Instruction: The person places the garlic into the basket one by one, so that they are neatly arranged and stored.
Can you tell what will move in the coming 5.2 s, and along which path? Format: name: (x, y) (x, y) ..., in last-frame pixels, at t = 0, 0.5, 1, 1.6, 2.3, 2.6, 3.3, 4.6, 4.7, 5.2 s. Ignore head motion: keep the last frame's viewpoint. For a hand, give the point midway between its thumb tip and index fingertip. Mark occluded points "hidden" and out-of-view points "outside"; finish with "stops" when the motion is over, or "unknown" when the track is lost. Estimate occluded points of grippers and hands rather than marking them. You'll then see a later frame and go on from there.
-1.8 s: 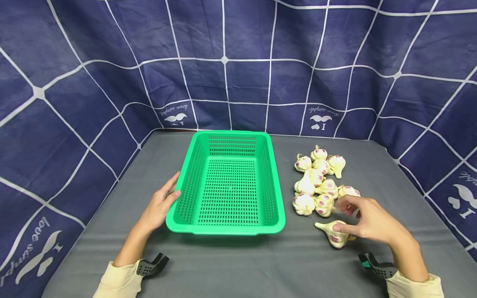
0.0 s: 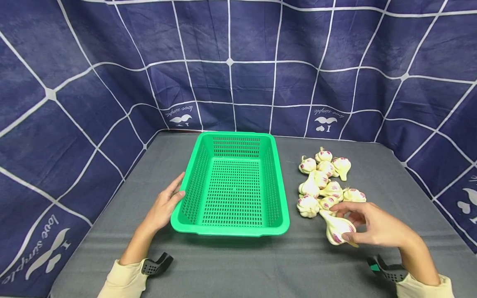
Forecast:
white garlic bulb with purple streaks: (339, 230) (332, 209) (318, 189) (303, 175) (279, 162) (269, 159) (254, 148) (223, 146) (223, 146) (223, 151)
right hand: (337, 227) (331, 212) (319, 192) (305, 178) (278, 166) (268, 160) (249, 150) (217, 145) (216, 145) (219, 149)

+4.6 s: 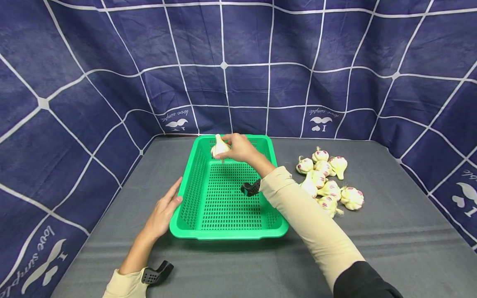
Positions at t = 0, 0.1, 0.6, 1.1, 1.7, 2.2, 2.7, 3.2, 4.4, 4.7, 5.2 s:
white garlic bulb with purple streaks: (220, 149) (220, 149) (220, 154) (218, 156) (216, 159) stops
right hand: (213, 148) (212, 148) (216, 152) (215, 155) (215, 159) (214, 157) (215, 153) (218, 156) (253, 161) (265, 163) (288, 171)

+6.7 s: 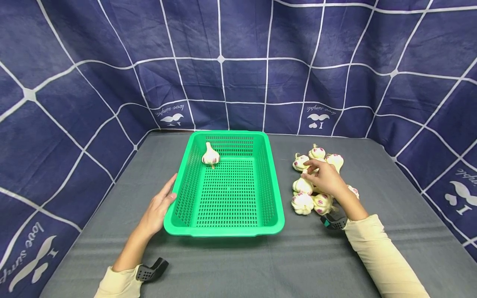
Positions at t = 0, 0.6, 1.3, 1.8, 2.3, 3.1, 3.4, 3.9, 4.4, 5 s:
white garlic bulb with purple streaks: (303, 185) (301, 184) (301, 172) (298, 166) (286, 158) (269, 149) (259, 150) (250, 152) (245, 153) (238, 151)
right hand: (303, 171) (302, 172) (305, 164) (301, 156) (290, 148) (267, 141) (257, 142) (245, 144) (238, 148) (232, 146)

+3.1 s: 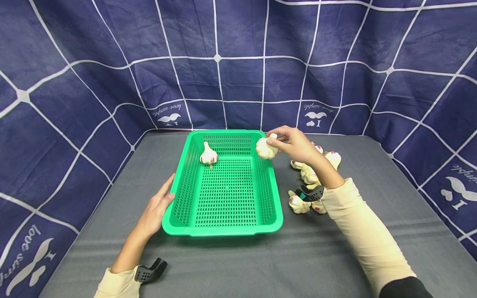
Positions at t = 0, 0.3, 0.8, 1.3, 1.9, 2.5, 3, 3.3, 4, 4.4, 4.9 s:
white garlic bulb with purple streaks: (267, 147) (258, 149) (248, 151) (243, 152) (236, 150) (230, 151) (225, 154) stops
right hand: (265, 140) (255, 141) (243, 143) (236, 147) (230, 146) (228, 146) (225, 150) (222, 151) (219, 145) (219, 144) (226, 140)

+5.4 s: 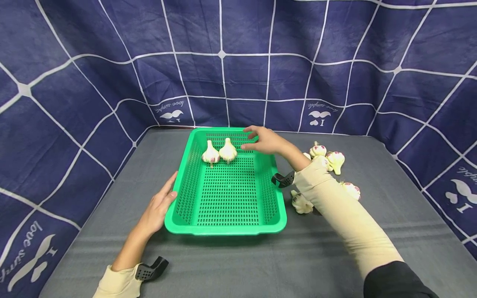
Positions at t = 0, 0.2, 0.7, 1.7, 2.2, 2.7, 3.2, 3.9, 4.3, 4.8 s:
white garlic bulb with purple streaks: (301, 203) (301, 203) (301, 203) (301, 203) (303, 203) (303, 199) (303, 181) (303, 176) (302, 168) (302, 162)
right hand: (239, 139) (245, 143) (265, 155) (290, 187) (294, 200) (294, 199) (296, 181) (297, 173) (298, 167) (299, 160)

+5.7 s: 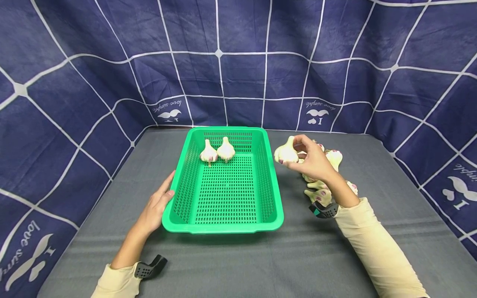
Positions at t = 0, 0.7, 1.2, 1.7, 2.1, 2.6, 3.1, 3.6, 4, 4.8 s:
white garlic bulb with purple streaks: (286, 153) (268, 147) (257, 144) (251, 143) (245, 146) (243, 150) stops
right hand: (286, 153) (267, 148) (256, 144) (249, 142) (243, 146) (240, 148) (242, 153) (245, 149) (245, 141) (244, 142)

